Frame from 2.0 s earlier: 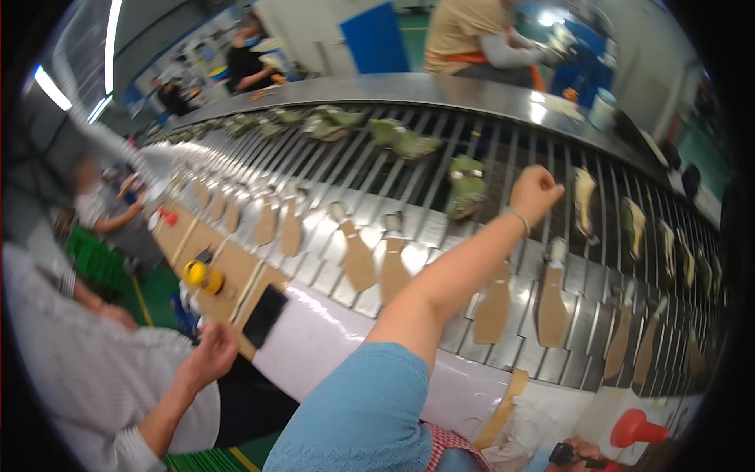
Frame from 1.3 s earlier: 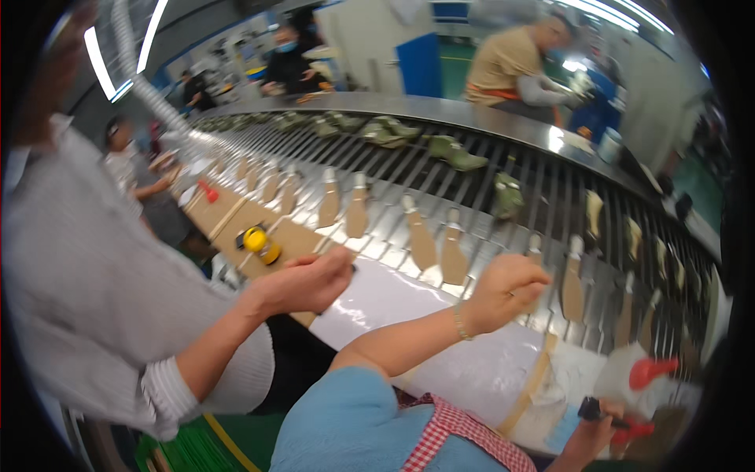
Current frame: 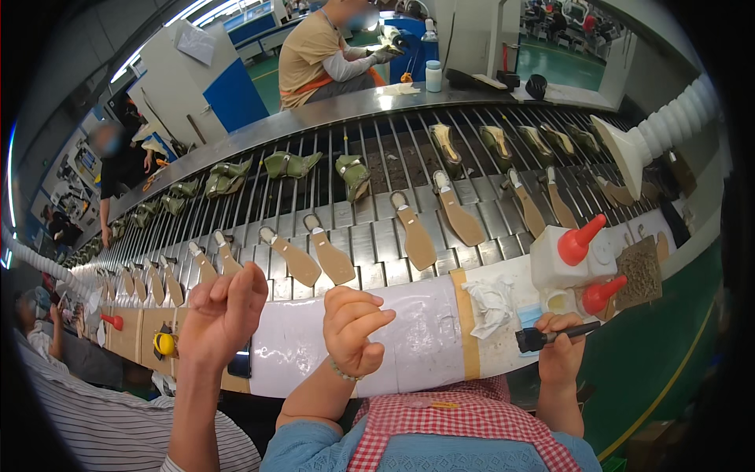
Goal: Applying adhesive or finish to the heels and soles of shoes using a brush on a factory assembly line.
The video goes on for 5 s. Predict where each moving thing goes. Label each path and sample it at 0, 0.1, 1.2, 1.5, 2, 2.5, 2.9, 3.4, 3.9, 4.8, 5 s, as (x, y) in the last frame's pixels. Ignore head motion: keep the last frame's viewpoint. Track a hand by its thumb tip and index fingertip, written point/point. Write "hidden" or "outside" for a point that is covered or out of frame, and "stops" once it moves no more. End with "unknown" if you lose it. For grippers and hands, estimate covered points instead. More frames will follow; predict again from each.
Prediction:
black glue brush: (554, 334) (553, 336) (541, 345) (539, 347) (534, 353) (529, 357) (529, 359) (539, 352) (545, 346) (533, 312) (530, 312)
right hand: (560, 340)/(557, 326) (558, 341)/(555, 327) (545, 351)/(545, 337) (542, 353)/(541, 338) (538, 358)/(538, 343) (533, 362)/(533, 348) (535, 365)/(535, 352) (540, 353)/(541, 343) (545, 346)/(545, 338) (539, 310)/(533, 306) (539, 312)/(531, 309)

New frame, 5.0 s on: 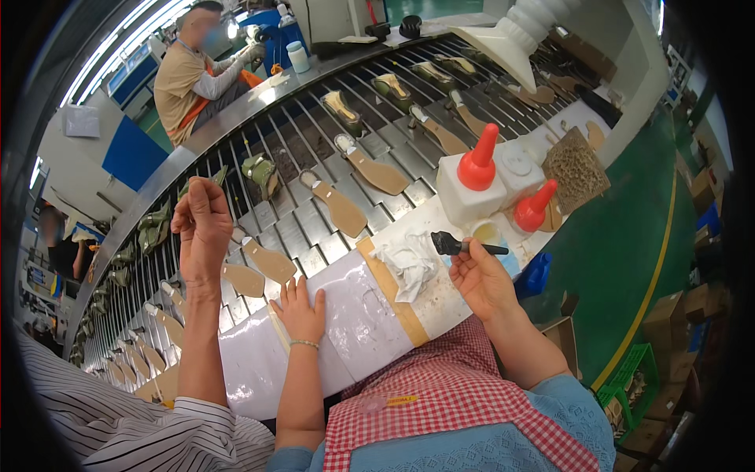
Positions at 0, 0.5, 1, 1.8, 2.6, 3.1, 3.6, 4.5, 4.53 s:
black glue brush: (468, 247) (448, 256) (440, 265) (518, 224) (505, 229) (503, 235) (495, 263) (380, 363) (379, 360)
green shoe on a last: (261, 176) (261, 176) (261, 176) (251, 266) (287, 323) (298, 327) (352, 348) stops
left hand: (321, 293)/(300, 279) (380, 279)/(380, 255) (283, 207)/(270, 192) (198, 225)/(213, 218) (277, 307)/(285, 296) (334, 333)/(280, 295) (374, 344)/(326, 315) (367, 347)/(329, 323) (366, 347)/(329, 323)
right hand: (477, 244)/(468, 243) (455, 251)/(447, 252) (448, 255)/(441, 255) (511, 230)/(517, 220) (498, 233)/(501, 225) (513, 228)/(505, 241) (510, 260)/(495, 252) (364, 381)/(359, 369) (364, 377)/(359, 365)

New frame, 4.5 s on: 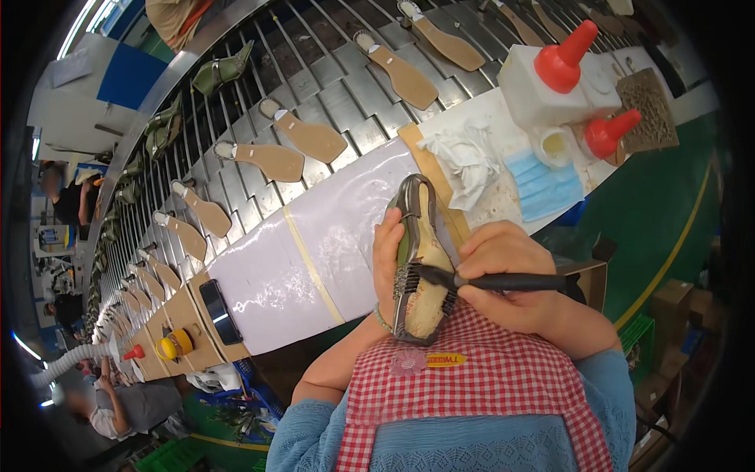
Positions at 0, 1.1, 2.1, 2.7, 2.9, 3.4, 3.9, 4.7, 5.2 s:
black glue brush: (490, 281) (481, 278) (510, 248) (453, 199) (440, 204) (418, 206) (409, 201) (382, 215) (373, 218)
green shoe on a last: (420, 262) (417, 268) (421, 278) (354, 254) (353, 258) (344, 261) (344, 261) (337, 266) (333, 267)
left hand: (438, 257)/(400, 225) (423, 314)/(434, 263) (421, 326)/(434, 278) (371, 268)/(354, 246) (365, 266)/(346, 226) (317, 198)/(314, 182) (320, 207)/(319, 202) (326, 230)/(325, 221) (322, 231)/(321, 223)
right hand: (463, 302)/(466, 288) (458, 285)/(466, 266) (507, 256)/(507, 230) (456, 193)/(450, 189) (439, 198)/(436, 194) (412, 202)/(410, 196) (402, 198)/(401, 193) (371, 213)/(371, 209) (360, 216)/(361, 210)

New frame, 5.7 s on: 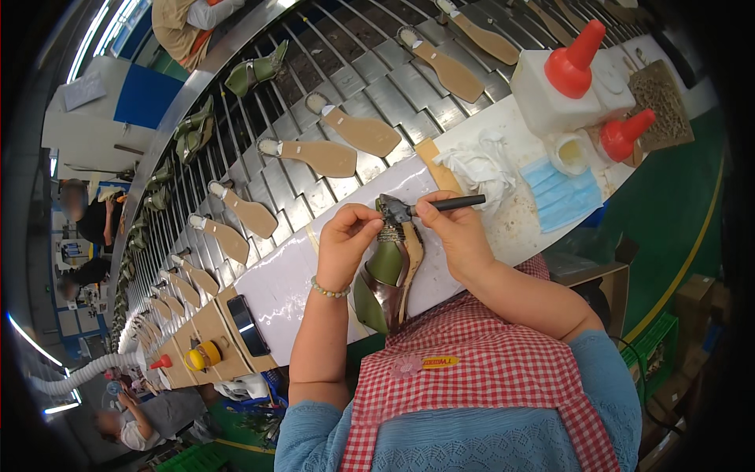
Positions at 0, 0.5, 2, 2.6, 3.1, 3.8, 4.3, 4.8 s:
black glue brush: (435, 206) (431, 209) (426, 249) (416, 256) (411, 251) (411, 246) (554, 218) (562, 169)
green shoe on a last: (388, 264) (385, 266) (379, 272) (376, 274) (373, 276) (367, 279) (362, 279) (332, 276)
left hand: (380, 224)/(378, 219) (377, 225)/(374, 222) (366, 248)/(366, 231) (363, 251)/(364, 234) (358, 251)/(358, 235) (352, 254)/(352, 239) (371, 298)/(350, 272) (296, 270)/(348, 253)
right hand: (424, 205)/(421, 200) (420, 207)/(417, 202) (414, 251)/(417, 237) (405, 258)/(408, 244) (400, 254)/(405, 242) (395, 254)/(402, 245) (536, 224)/(543, 213) (556, 178)/(563, 165)

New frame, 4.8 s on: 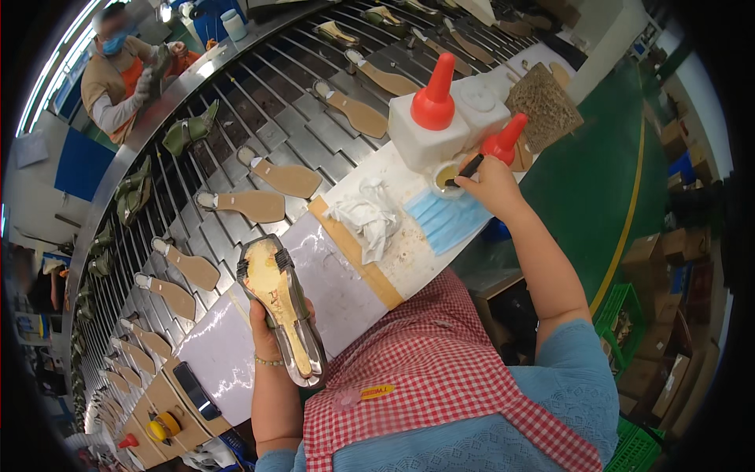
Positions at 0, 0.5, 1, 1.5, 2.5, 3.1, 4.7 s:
black glue brush: (466, 171) (486, 170) (477, 170) (410, 314) (394, 362) (365, 293) (362, 297)
green shoe on a last: (281, 309) (288, 310) (297, 310) (327, 298) (323, 314) (281, 346) (252, 330)
left hand: (247, 302)/(291, 282) (249, 302)/(291, 284) (256, 295)/(301, 280) (305, 288)/(327, 269) (306, 304)/(326, 284) (315, 346)/(267, 317) (240, 347)/(252, 311)
right hand: (462, 179)/(467, 167) (479, 171)/(478, 168) (494, 160)/(484, 173) (403, 333)/(394, 317) (379, 379)/(377, 363) (360, 297)/(357, 286) (364, 300)/(360, 288)

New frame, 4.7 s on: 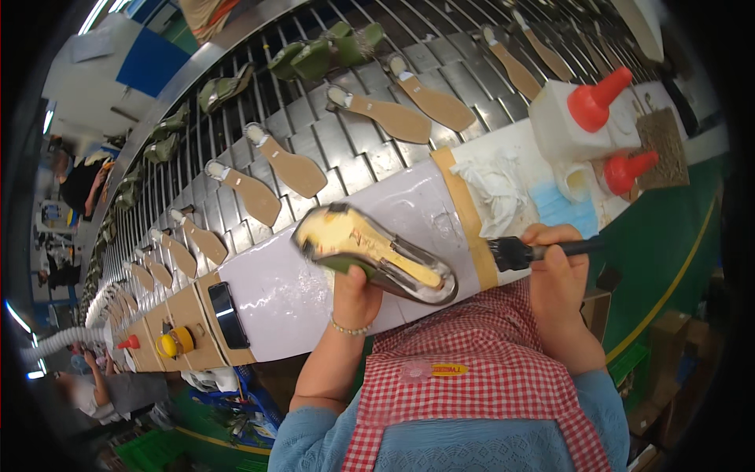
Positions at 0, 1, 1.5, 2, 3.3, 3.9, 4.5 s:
black glue brush: (543, 250) (571, 188) (559, 172) (617, 195) (597, 199) (627, 245) (487, 341)
green shoe on a last: (373, 253) outside (420, 8) stops
green shoe on a last: (336, 52) (336, 52) (360, 39) (286, 16) (352, 250) (417, 293) (422, 299)
left hand: (354, 269)/(371, 231) (403, 9)/outside (359, 55)/(351, 35) (303, 35)/(274, 23) (394, 264)/(357, 217) (433, 292)/(398, 255) (421, 289)/(402, 262)
right hand: (547, 253)/(540, 241) (569, 191)/(566, 185) (560, 178)/(552, 171) (609, 200)/(615, 191) (605, 192)/(596, 196) (653, 246)/(633, 231) (457, 343)/(468, 330)

